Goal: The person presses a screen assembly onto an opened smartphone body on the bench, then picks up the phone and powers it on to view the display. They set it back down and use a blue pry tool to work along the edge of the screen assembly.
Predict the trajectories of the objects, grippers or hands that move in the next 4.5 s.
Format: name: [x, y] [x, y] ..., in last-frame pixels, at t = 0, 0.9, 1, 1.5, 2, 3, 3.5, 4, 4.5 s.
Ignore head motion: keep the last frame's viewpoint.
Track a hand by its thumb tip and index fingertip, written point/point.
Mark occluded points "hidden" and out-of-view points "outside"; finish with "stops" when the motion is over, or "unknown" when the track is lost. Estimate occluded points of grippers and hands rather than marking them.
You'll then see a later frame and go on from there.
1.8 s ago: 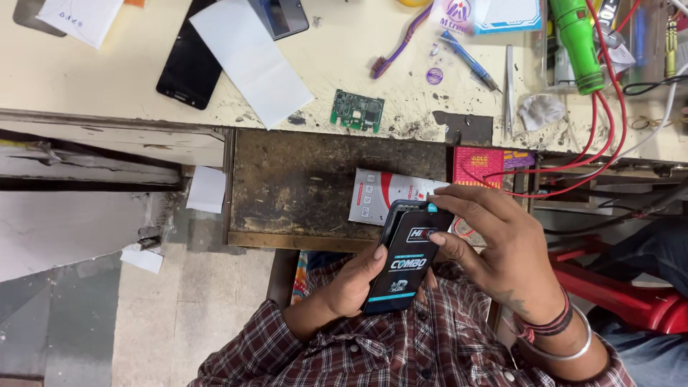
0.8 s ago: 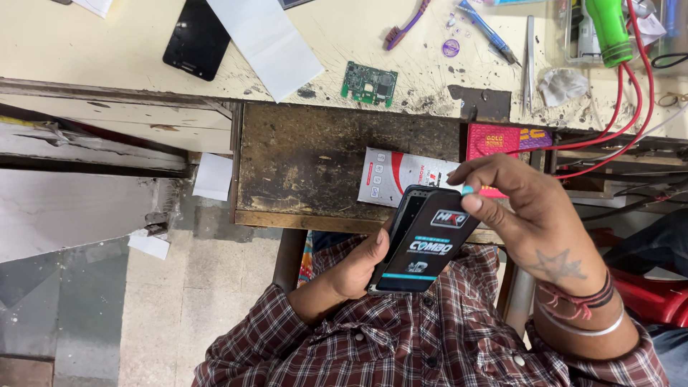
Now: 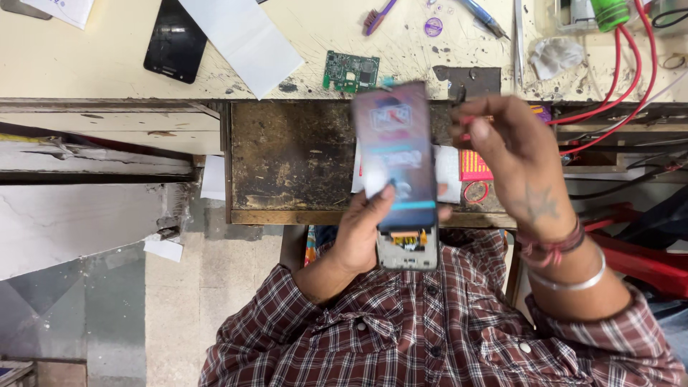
replacement screen assembly with HIKO COMBO film: [394, 156] [339, 161] [330, 157] [324, 167] [314, 166] [327, 158] [340, 165] [342, 171] [353, 168]
opened blue smartphone body: [405, 210] [378, 193] [374, 193] [382, 193] [376, 183] [377, 165] [384, 169] [385, 173] [388, 177]
left hand: [386, 188]/[420, 170] [346, 190]/[379, 160] [339, 188]/[373, 158] [337, 193]/[367, 158] [337, 191]/[353, 149] [365, 162]/[336, 125] [380, 172]/[351, 135] [388, 175]/[358, 140] [386, 181]/[361, 140]
right hand: [472, 132]/[465, 124] [422, 214]/[426, 195] [419, 218]/[423, 194] [423, 210]/[422, 197] [406, 216]/[402, 202] [417, 200]/[420, 186] [424, 200]/[417, 184] [414, 200]/[418, 184] [410, 199]/[412, 183]

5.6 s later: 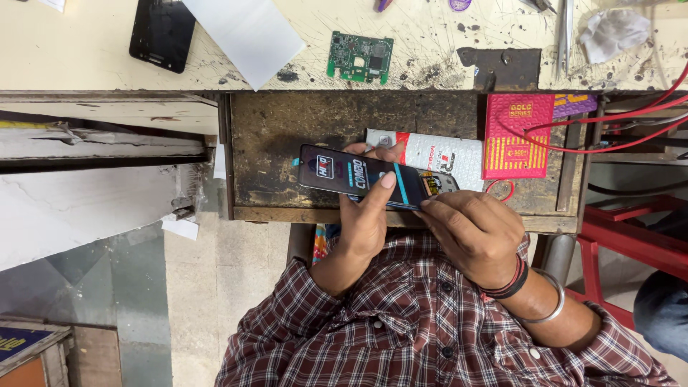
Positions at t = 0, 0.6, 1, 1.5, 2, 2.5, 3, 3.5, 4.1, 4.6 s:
left hand: [388, 178]/[366, 143] [370, 176]/[359, 140] [371, 172]/[359, 147] [376, 175]/[359, 150] [383, 179]/[361, 153] [387, 183]/[362, 153] [383, 179]/[360, 150] stops
right hand: [425, 213]/[430, 203] [427, 210]/[438, 203] [423, 213]/[426, 200] [407, 215]/[417, 199] [406, 215]/[416, 202] [397, 219]/[405, 202] [417, 215]/[422, 196] [432, 215]/[438, 196] [442, 215]/[447, 198] [445, 215]/[449, 199]

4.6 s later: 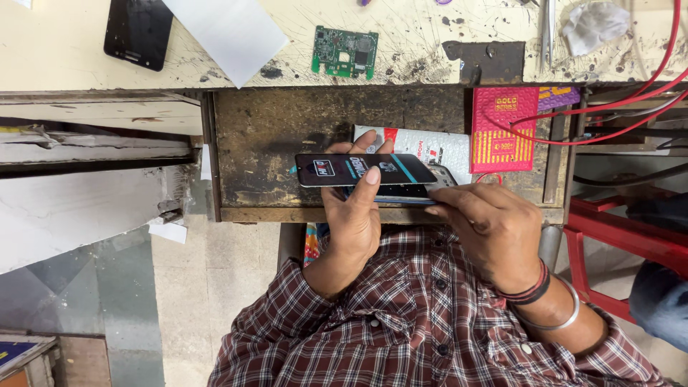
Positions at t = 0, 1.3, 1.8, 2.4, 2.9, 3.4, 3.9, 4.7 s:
replacement screen assembly with HIKO COMBO film: [364, 170] [362, 167] [361, 169] [362, 184] [386, 196] [406, 216] [404, 216] [413, 201]
opened blue smartphone body: [393, 187] [393, 185] [397, 187] [390, 213] [394, 210] [403, 220] [404, 219] [416, 200]
left hand: [371, 172]/[350, 143] [366, 168]/[346, 143] [364, 171]/[348, 142] [376, 207]/[379, 150] [396, 233]/[400, 160] [362, 244]/[394, 142] [377, 227]/[393, 163] [379, 194]/[386, 181]
right hand: [437, 210]/[440, 194] [457, 207]/[456, 192] [466, 203]/[461, 192] [448, 260]/[460, 201] [408, 255]/[430, 187] [425, 267]/[441, 211] [423, 269]/[423, 215] [471, 223]/[459, 198]

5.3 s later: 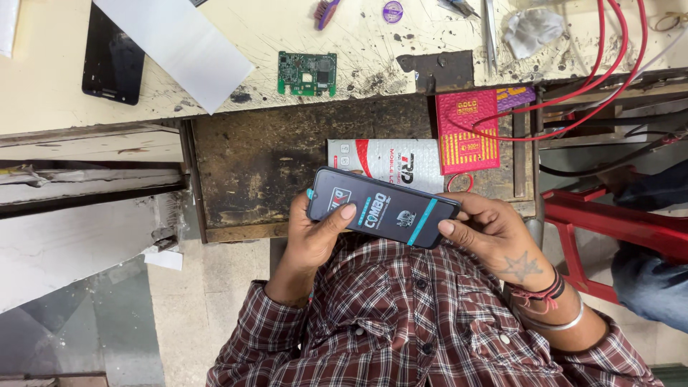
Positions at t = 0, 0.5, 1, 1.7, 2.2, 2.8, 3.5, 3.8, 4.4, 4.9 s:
replacement screen assembly with HIKO COMBO film: [381, 209] [382, 194] [379, 133] [381, 133] [387, 138] stops
opened blue smartphone body: [383, 207] [384, 194] [379, 131] [380, 131] [387, 136] stops
left hand: [348, 206]/[352, 189] [317, 179]/[346, 162] [317, 110]/[409, 113] [329, 108]/[402, 110] [338, 114]/[404, 116] [343, 113]/[409, 114] [340, 110]/[408, 116] [341, 113]/[408, 117] [339, 113]/[409, 113] [340, 112]/[409, 110]
right hand: [446, 226]/[431, 204] [440, 217]/[423, 197] [403, 197]/[396, 158] [396, 189]/[391, 171] [392, 179]/[393, 143] [391, 191]/[391, 157] [389, 191]/[391, 158] [392, 193]/[393, 152] [393, 192]/[393, 150] [393, 193]/[388, 162]

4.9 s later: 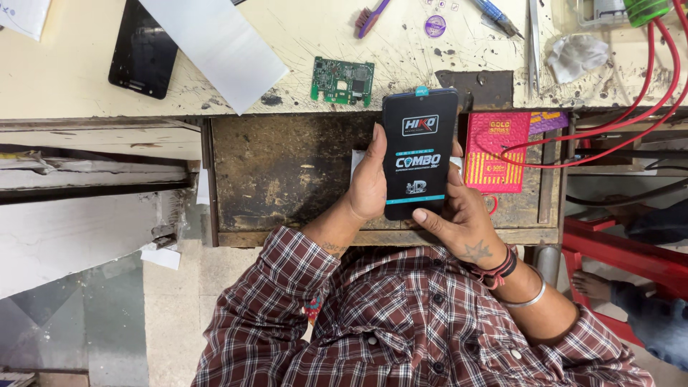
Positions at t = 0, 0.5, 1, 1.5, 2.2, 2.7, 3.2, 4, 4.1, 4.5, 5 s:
replacement screen assembly with HIKO COMBO film: [418, 155] [420, 156] [420, 156] [420, 155] [420, 153] [418, 155] [421, 159] [446, 185] [447, 190] [448, 219] hidden
opened blue smartphone body: [418, 154] [420, 154] [420, 153] [420, 153] [419, 151] [418, 153] [421, 157] [451, 189] [453, 196] [455, 220] [435, 202]
left hand: [372, 124]/[443, 128] [373, 125]/[444, 129] [373, 125]/[443, 132] [373, 125]/[444, 131] [371, 127]/[443, 136] [373, 128]/[442, 137] [390, 139]/[447, 141] [408, 182]/[407, 163] [410, 189]/[408, 169] [399, 209]/[402, 201] [388, 198]/[397, 200]
right hand: [417, 212]/[413, 180] [415, 210]/[417, 174] [415, 210]/[416, 175] [415, 219]/[416, 175] [403, 217]/[423, 157] [414, 218]/[419, 168] [420, 213]/[417, 190] [486, 206]/[501, 193] [488, 211]/[503, 197] [483, 226]/[498, 211] [483, 210]/[481, 195]

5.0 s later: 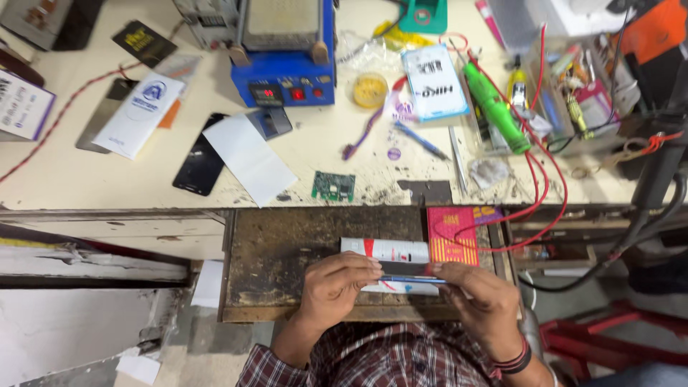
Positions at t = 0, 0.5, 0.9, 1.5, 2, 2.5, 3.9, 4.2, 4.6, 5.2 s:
opened blue smartphone body: [400, 272] [382, 268] stops
left hand: [367, 275]/[373, 275] [354, 291]/[363, 273] [361, 294]/[351, 235] [360, 293]/[347, 234] [354, 291]/[343, 234] [355, 291]/[347, 236] [339, 294]/[338, 246] [345, 296]/[341, 244] [352, 297]/[346, 240] [354, 300]/[346, 241]
right hand: [443, 284]/[438, 270] [415, 296]/[414, 282] [415, 295]/[414, 263] [417, 289]/[417, 242] [410, 286]/[412, 238] [409, 278]/[412, 232] outside outside outside [435, 141]/[432, 138]

